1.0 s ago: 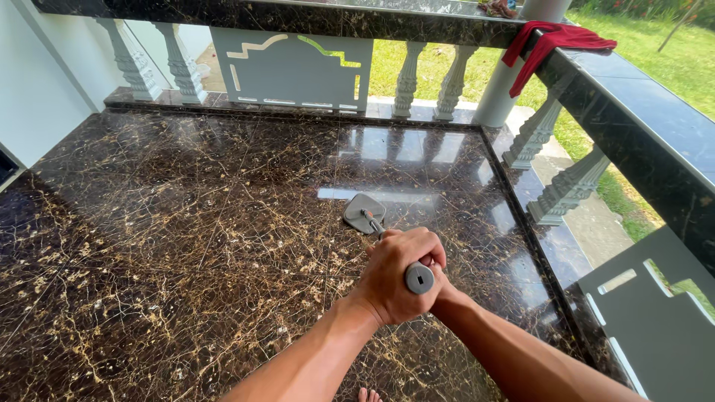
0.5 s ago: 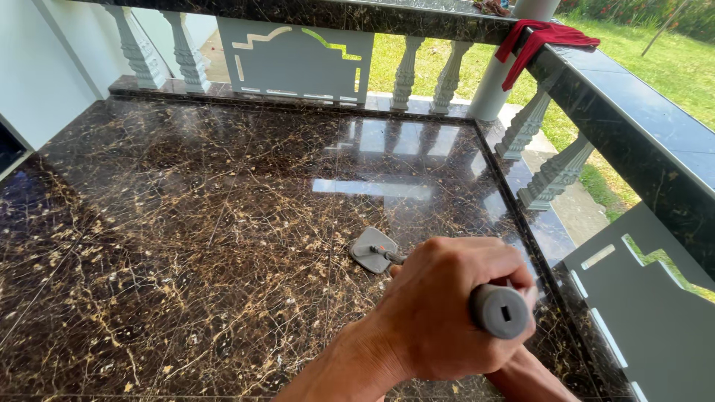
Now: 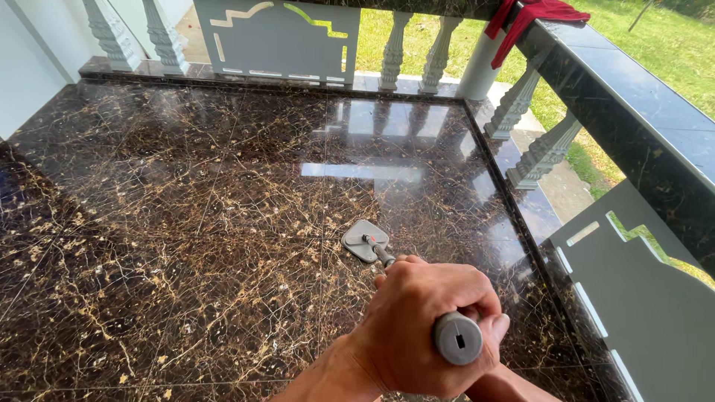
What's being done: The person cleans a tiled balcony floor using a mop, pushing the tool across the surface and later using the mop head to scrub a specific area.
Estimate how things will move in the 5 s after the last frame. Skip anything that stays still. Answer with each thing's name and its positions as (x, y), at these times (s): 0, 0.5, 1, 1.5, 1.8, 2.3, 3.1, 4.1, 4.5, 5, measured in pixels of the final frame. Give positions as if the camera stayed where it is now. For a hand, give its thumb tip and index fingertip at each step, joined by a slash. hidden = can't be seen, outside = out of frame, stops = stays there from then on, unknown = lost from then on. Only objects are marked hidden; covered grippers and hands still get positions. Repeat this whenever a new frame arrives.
grey flat-head mop: (380, 252) (382, 187) (405, 133) (411, 131) (419, 139) (443, 181) (462, 197) (465, 116) (466, 110) (485, 155)
left hand: (490, 321)/(475, 326) (441, 223)/(432, 224) (443, 159)/(441, 156) (448, 161)/(446, 161) (458, 184)/(455, 181) (516, 218)/(513, 221) (580, 195)/(574, 197) (489, 130)/(489, 129) (489, 145)/(486, 137) (536, 193)/(531, 177)
right hand: (403, 283)/(407, 274) (385, 228)/(389, 225) (408, 168)/(408, 168) (420, 164)/(420, 169) (430, 183)/(431, 183) (457, 224)/(457, 223) (471, 240)/(475, 227) (493, 145)/(487, 134) (486, 117)/(481, 107) (519, 161)/(511, 154)

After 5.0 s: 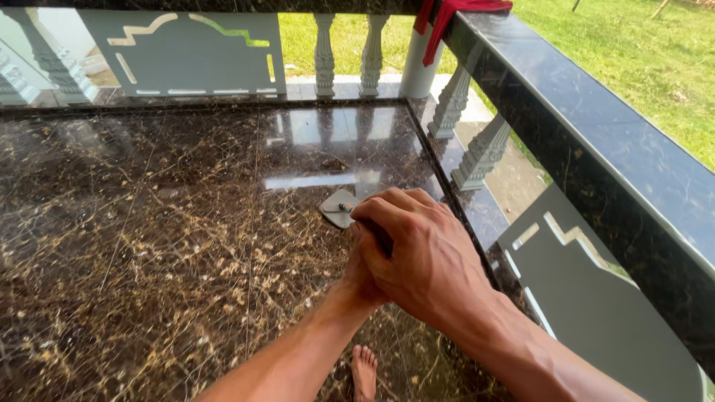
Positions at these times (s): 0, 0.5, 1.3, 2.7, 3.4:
grey flat-head mop: (346, 209) (346, 323) (369, 180) (390, 217) (386, 301)
left hand: (431, 247)/(426, 224) (479, 386)/(473, 346) (402, 234)/(403, 219) (447, 259)/(443, 241) (474, 291)/(470, 276)
right hand: (366, 232)/(362, 217) (381, 377)/(368, 342) (374, 197)/(372, 192) (409, 230)/(406, 228) (423, 279)/(412, 280)

